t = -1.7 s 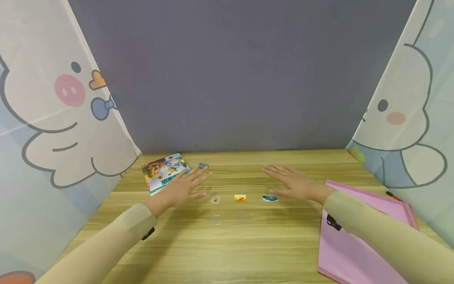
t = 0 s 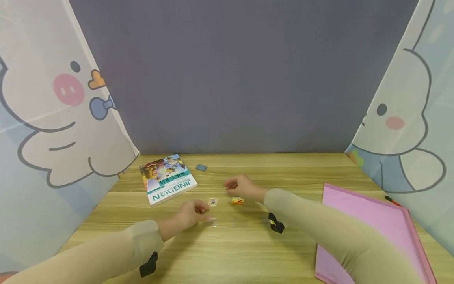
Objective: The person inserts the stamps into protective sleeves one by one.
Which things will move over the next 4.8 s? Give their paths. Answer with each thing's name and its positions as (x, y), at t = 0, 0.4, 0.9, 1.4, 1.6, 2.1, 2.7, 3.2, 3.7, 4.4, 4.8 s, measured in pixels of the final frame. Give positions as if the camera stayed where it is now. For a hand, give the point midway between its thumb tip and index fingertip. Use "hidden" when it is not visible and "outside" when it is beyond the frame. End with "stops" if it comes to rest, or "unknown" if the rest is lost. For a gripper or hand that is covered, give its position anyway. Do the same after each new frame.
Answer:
small white stamp: (213, 202) (213, 202) (212, 202) (212, 200) (211, 201) (213, 195) (221, 179) (231, 167) (241, 159) stops
small clear protective sleeve: (212, 222) (212, 222) (212, 221) (209, 219) (208, 217) (210, 212) (214, 196) (221, 175) (228, 165) (232, 163) (233, 164)
left hand: (208, 220) (209, 223) (209, 225) (208, 222) (206, 220) (207, 214) (210, 196) (219, 174) (224, 164) (230, 162) (229, 163)
right hand: (223, 193) (214, 200) (211, 203) (211, 205) (210, 205) (210, 197) (218, 178) (230, 166) (240, 159) stops

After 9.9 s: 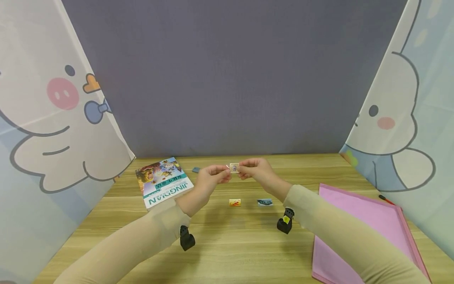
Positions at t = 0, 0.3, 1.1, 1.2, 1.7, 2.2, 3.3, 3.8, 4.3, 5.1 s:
small white stamp: (235, 168) (234, 168) (234, 169) (234, 169) (234, 170) (234, 170) (230, 171) (227, 174) (224, 178) (217, 187)
small clear protective sleeve: (232, 168) (232, 169) (232, 169) (232, 169) (232, 170) (233, 170) (229, 171) (226, 174) (224, 178) (216, 187)
left hand: (229, 171) (229, 172) (228, 172) (228, 172) (228, 173) (229, 174) (226, 175) (222, 174) (219, 178) (210, 190)
right hand: (236, 169) (236, 170) (236, 172) (236, 173) (236, 174) (236, 174) (236, 171) (231, 175) (226, 180) (218, 190)

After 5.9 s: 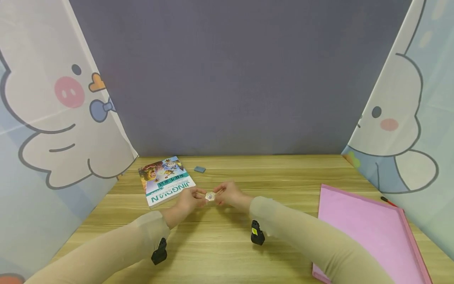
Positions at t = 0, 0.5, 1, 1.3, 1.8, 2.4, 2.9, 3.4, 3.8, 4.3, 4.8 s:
left hand: (203, 202) (204, 204) (202, 207) (202, 207) (202, 207) (215, 204) (228, 214) (236, 221) (235, 224) (235, 227) (232, 219)
right hand: (212, 201) (211, 204) (211, 205) (211, 207) (211, 206) (224, 195) (235, 196) (236, 204) (237, 206) (237, 206) (238, 201)

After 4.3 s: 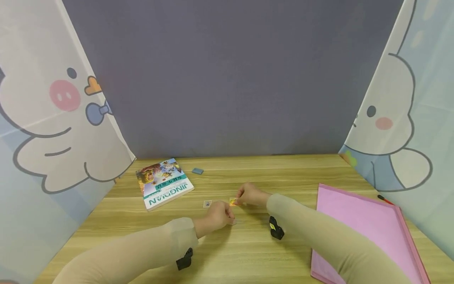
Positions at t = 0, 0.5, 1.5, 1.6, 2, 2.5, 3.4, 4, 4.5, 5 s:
yellow and orange stamp: (234, 202) (237, 199) (242, 176) (242, 176) (242, 176) (243, 172) (240, 170) (238, 174) (237, 177) (236, 178)
wide clear protective sleeve: (236, 222) (231, 218) (231, 186) (231, 185) (231, 179) (232, 174) (232, 175) stops
left hand: (233, 228) (230, 220) (229, 188) (229, 187) (228, 182) (228, 174) stops
right hand: (235, 206) (236, 202) (243, 178) (243, 178) (244, 177) (245, 174) (242, 171) (240, 176) (238, 181) (238, 180)

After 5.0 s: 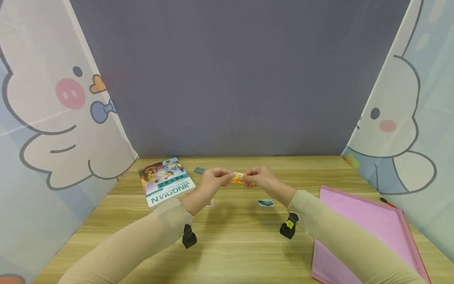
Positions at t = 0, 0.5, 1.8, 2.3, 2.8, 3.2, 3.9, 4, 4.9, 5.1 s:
yellow and orange stamp: (238, 177) (239, 176) (238, 176) (242, 174) (241, 175) (239, 177) (239, 176) (237, 175) (236, 184) (235, 188)
wide clear protective sleeve: (236, 177) (237, 176) (237, 176) (239, 174) (239, 175) (238, 177) (238, 176) (237, 175) (236, 184) (235, 188)
left hand: (233, 175) (232, 173) (236, 174) (232, 175) (233, 176) (232, 177) (231, 177) (230, 177) (230, 186) (230, 192)
right hand: (240, 180) (244, 176) (242, 175) (246, 172) (244, 174) (243, 178) (244, 174) (243, 174) (241, 186) (240, 190)

